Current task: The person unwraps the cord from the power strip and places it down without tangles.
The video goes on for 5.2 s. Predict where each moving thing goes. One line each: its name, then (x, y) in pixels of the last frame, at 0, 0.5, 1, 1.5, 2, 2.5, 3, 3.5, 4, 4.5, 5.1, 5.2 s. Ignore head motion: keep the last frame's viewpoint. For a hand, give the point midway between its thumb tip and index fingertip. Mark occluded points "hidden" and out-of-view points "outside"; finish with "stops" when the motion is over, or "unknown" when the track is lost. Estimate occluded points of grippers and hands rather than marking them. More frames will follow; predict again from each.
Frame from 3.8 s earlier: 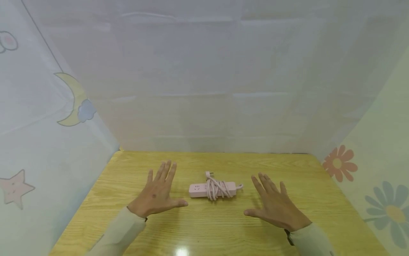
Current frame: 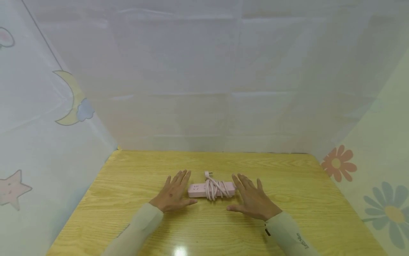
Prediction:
left hand: (197, 187) (198, 188) (199, 188) (200, 190) (202, 190) (202, 191) (201, 193) (202, 194) (202, 192) (202, 190) stops

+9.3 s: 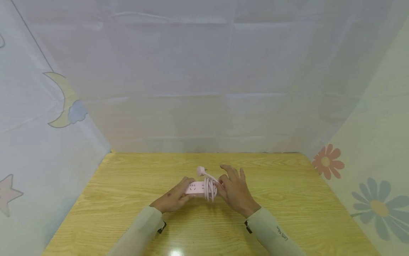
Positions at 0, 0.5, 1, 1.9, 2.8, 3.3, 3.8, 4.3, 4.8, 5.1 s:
pink power strip with cord: (208, 188) (209, 188) (209, 188) (208, 186) (207, 183) (206, 182) stops
left hand: (201, 189) (201, 190) (200, 190) (200, 189) (198, 185) (197, 184) (195, 183) stops
right hand: (222, 185) (223, 185) (223, 185) (224, 188) (228, 191) (228, 195) (228, 198) (229, 202) (228, 205) (228, 206)

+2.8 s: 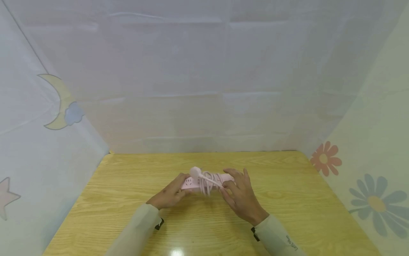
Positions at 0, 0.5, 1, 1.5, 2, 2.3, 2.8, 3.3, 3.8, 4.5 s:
pink power strip with cord: (206, 183) (205, 181) (205, 181) (204, 180) (204, 179) (205, 178) (205, 177) (205, 176) stops
left hand: (197, 185) (196, 184) (194, 183) (195, 182) (194, 181) (194, 181) (194, 179) (194, 178) stops
right hand: (227, 190) (226, 194) (227, 197) (228, 201) (227, 204) (227, 206) (225, 207) (224, 210) (223, 209) (231, 199)

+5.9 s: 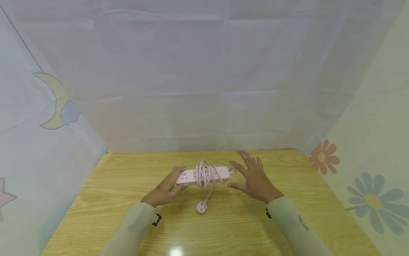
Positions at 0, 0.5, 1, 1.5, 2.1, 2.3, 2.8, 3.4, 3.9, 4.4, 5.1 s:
pink power strip with cord: (203, 175) (204, 176) (205, 177) (206, 179) (207, 181) (209, 182) stops
left hand: (192, 177) (193, 177) (194, 178) (195, 180) (196, 181) (197, 182) (197, 182) (198, 183) (198, 185) (197, 184) (200, 169)
right hand: (233, 174) (231, 176) (230, 177) (230, 180) (230, 187) stops

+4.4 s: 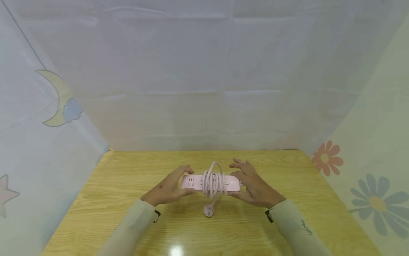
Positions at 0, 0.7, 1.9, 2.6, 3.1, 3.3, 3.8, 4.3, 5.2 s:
left hand: (198, 183) (201, 168) (213, 170) (213, 170) (212, 170) (210, 170) (207, 170) (204, 172) (200, 176)

